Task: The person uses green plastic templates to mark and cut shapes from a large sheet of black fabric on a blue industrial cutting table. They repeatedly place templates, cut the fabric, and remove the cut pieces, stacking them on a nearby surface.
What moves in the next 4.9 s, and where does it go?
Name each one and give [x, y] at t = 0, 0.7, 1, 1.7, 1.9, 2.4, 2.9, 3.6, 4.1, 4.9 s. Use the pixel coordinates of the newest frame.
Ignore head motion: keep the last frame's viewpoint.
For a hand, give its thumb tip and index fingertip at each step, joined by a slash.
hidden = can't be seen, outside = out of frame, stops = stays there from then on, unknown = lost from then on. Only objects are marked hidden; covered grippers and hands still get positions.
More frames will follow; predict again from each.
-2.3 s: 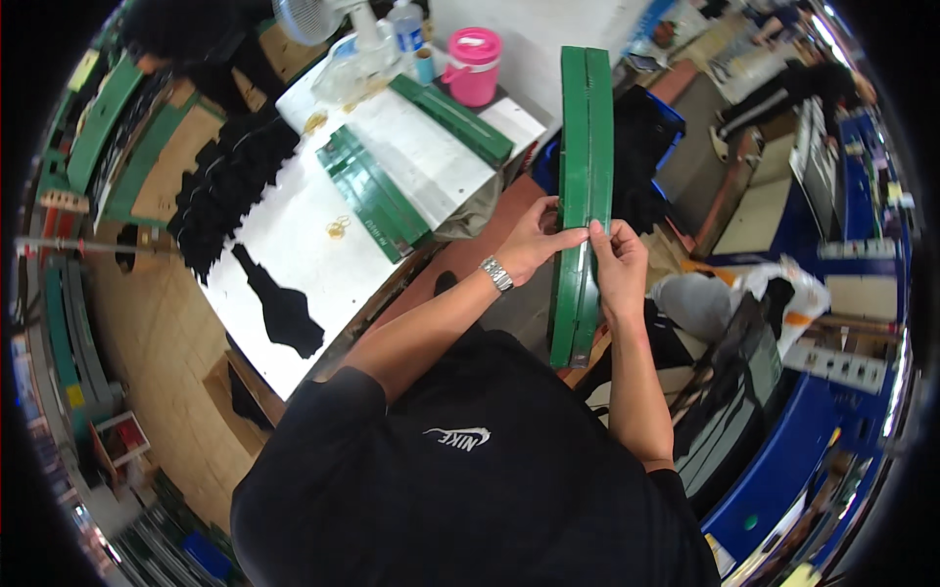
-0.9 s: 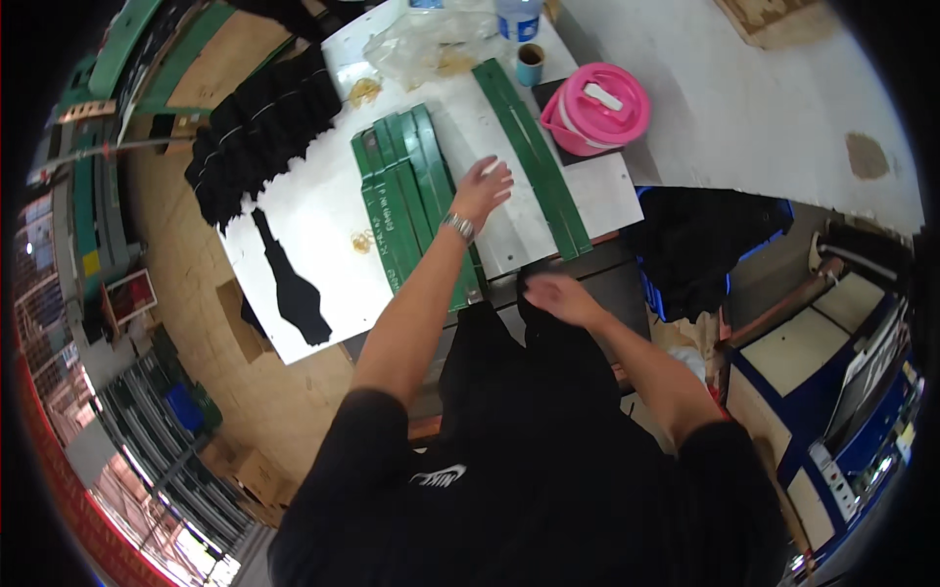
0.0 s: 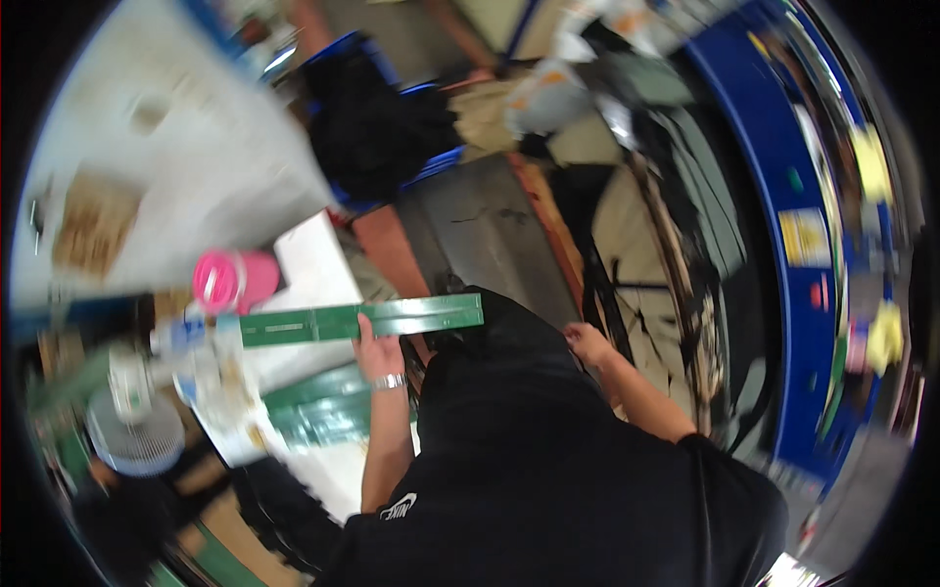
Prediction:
green ladder-shaped cutting die: [361, 313] [689, 245] [697, 250] [691, 259] [709, 262] [767, 280] [755, 306] [809, 324] [773, 363] [744, 343]
green ladder-shaped cutting die: [361, 327] [680, 251] [690, 254] [681, 263] [683, 265] stops
left hand: [359, 317]/[360, 307] [675, 214]/[672, 212] [689, 221]/[682, 220] [674, 235]/[667, 237] [675, 232]/[668, 239] [674, 246]/[659, 257] [733, 279]/[718, 273] [748, 367]/[783, 313] [742, 348]/[774, 348] [715, 278]/[727, 257]
right hand: [564, 342]/[562, 337] [700, 376]/[700, 371] [685, 383]/[686, 385] [736, 319]/[731, 319] [710, 293]/[704, 295] [749, 334]/[751, 337] [743, 318]/[750, 313] [782, 348]/[788, 350] [753, 370]/[744, 371] [712, 413]/[725, 420]

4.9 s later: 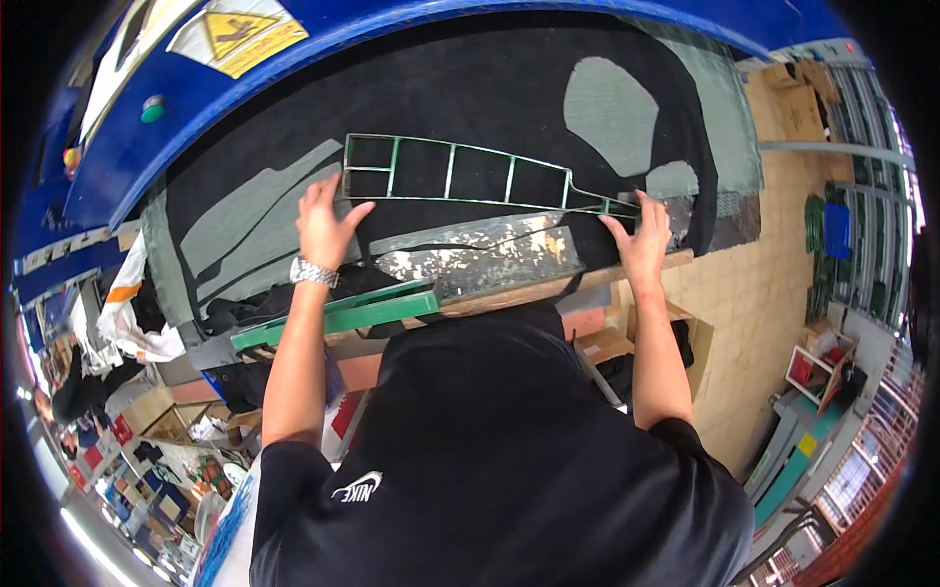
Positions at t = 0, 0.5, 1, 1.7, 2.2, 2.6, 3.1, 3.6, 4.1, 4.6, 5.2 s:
green ladder-shaped cutting die: [482, 175] [486, 162] [487, 162] [491, 165] [490, 190] [489, 192] [503, 167] [503, 167] [487, 167] [462, 170] [462, 170]
left hand: [366, 207]/[337, 175] [356, 203]/[338, 191] [351, 202]/[333, 193] [348, 216]/[337, 211] [315, 242]/[310, 239] [314, 245]/[309, 239] [333, 219]/[326, 213] [335, 214]/[328, 208] [352, 216]/[343, 210] [344, 268]/[334, 241] [353, 329]/[345, 316]
right hand: [605, 219]/[634, 194] [618, 195]/[637, 174] [635, 197]/[639, 183] [637, 196]/[642, 185] [628, 211]/[634, 193] [627, 213]/[633, 195] [636, 198]/[638, 185] [636, 195]/[638, 184] [642, 194]/[646, 185] [671, 196]/[672, 186] [520, 262]/[517, 249]

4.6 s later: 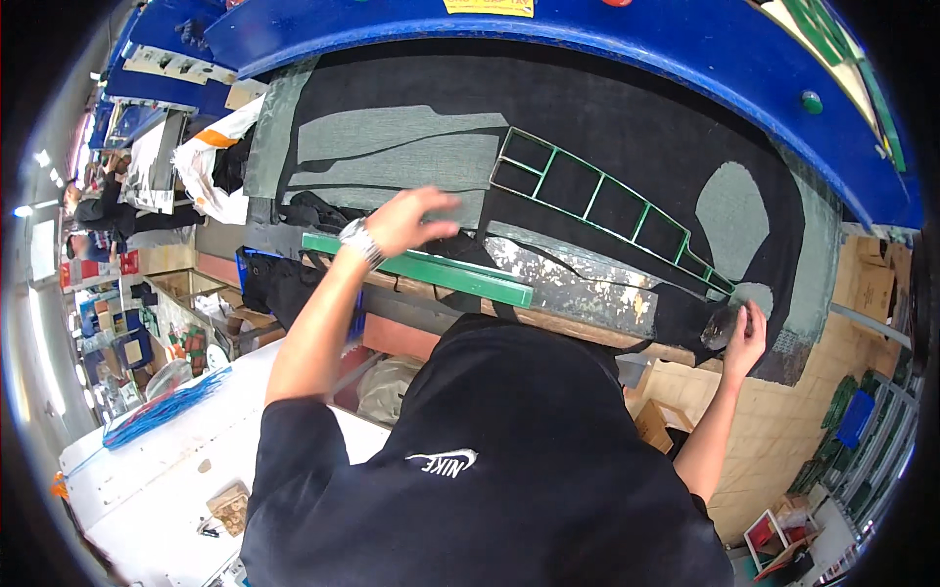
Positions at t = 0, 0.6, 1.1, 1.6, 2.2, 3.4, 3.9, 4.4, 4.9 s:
green ladder-shaped cutting die: [419, 267] [437, 269] [708, 193] [581, 254] [559, 286] [649, 106] [626, 143] [608, 122] [599, 133]
left hand: [455, 231]/[456, 204] [439, 287]/[436, 272] [624, 294]/[627, 277] [454, 291]/[448, 274] [431, 310]/[431, 293] [518, 305]/[486, 220] [464, 162]/[491, 123] [490, 107]/[503, 82] [486, 118]/[504, 92]
right hand: [744, 309]/[748, 301] [610, 303]/[614, 290] [546, 302]/[626, 239] [613, 334]/[657, 280] [592, 338]/[607, 283] [660, 172]/[673, 173] [668, 178]/[653, 181] [619, 149]/[606, 151] [692, 192]/[707, 197]

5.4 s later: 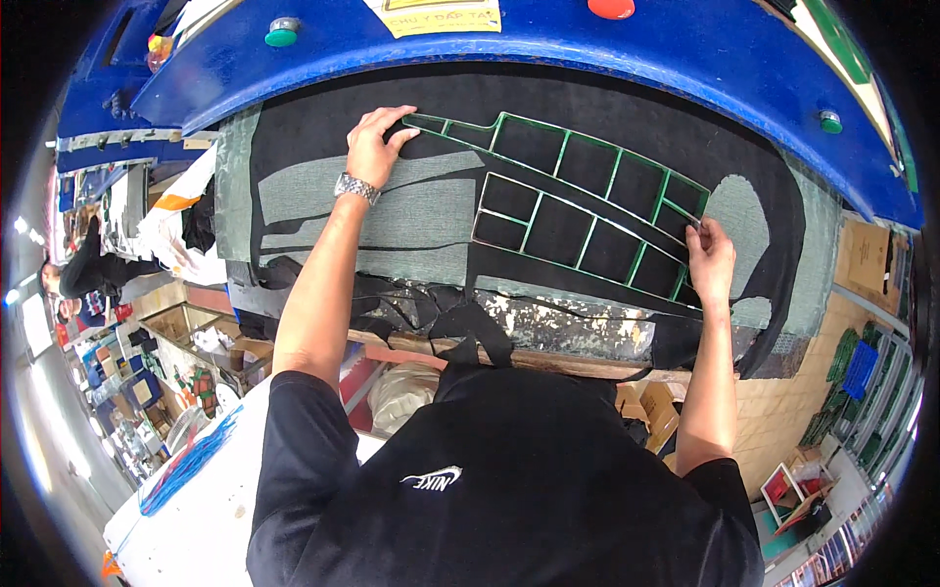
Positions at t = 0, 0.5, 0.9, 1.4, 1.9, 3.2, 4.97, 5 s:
green ladder-shaped cutting die: [566, 157] [590, 166] [552, 159] [587, 169] stops
sliding press tray with cutting mat: [514, 264] [514, 264] [514, 264] [514, 264] [514, 264] [514, 264] [591, 188] [591, 187]
left hand: [415, 132]/[413, 109] [408, 131]/[403, 107] [391, 136]/[380, 116] [382, 134]/[372, 118] [407, 137]/[392, 119] [488, 226]/[480, 203] [506, 271]/[510, 250] [504, 270]/[508, 249]
right hand: [692, 230]/[697, 222] [684, 234]/[692, 223] [699, 246]/[702, 234] [682, 242]/[681, 242] [684, 240]/[686, 235] [728, 243]/[736, 238] [640, 323]/[664, 302] [636, 323]/[661, 300]

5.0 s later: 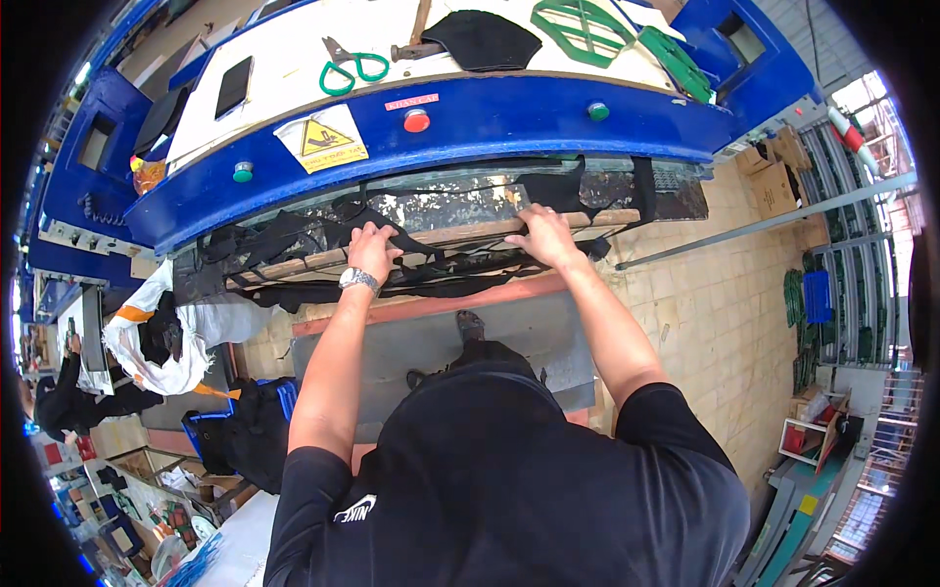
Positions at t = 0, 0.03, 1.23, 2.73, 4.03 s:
green ladder-shaped cutting die: hidden hidden [446, 174] [464, 276] [464, 276]
green ladder-shaped cutting die: [413, 147] [413, 147] [413, 147] [413, 147] [391, 156]
sliding press tray with cutting mat: [448, 198] [448, 199] [399, 249] stops
long tapered black fabric piece: hidden hidden hidden [366, 219] [300, 310]
left hand: [398, 253]/[394, 235] [397, 254]/[393, 236] [361, 188]/[362, 184] [304, 201]/[304, 201] [346, 212]/[352, 212]
right hand: [513, 238]/[523, 218] [511, 242]/[521, 219] [477, 195]/[475, 160] [422, 228]/[424, 228] [435, 174]/[423, 135]

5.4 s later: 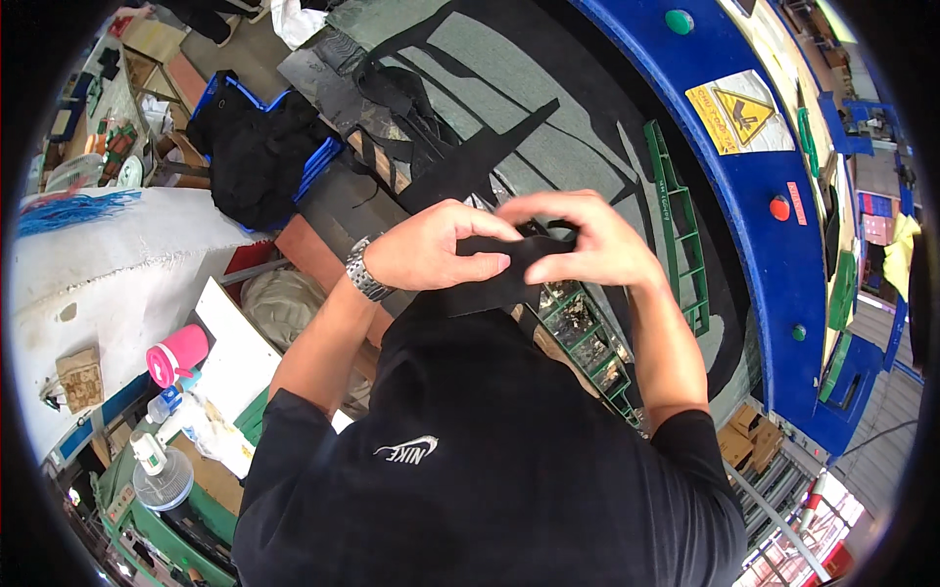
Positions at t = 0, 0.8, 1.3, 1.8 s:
long tapered black fabric piece: [507, 267] [451, 192] [459, 190] [456, 168]
left hand: [504, 265]/[519, 245] [385, 246]/[389, 241] [376, 253]/[371, 237] [403, 219]/[371, 170]
right hand: [523, 276]/[510, 221] [561, 109]/[567, 117] [557, 112]/[575, 115] [533, 84]/[550, 81]

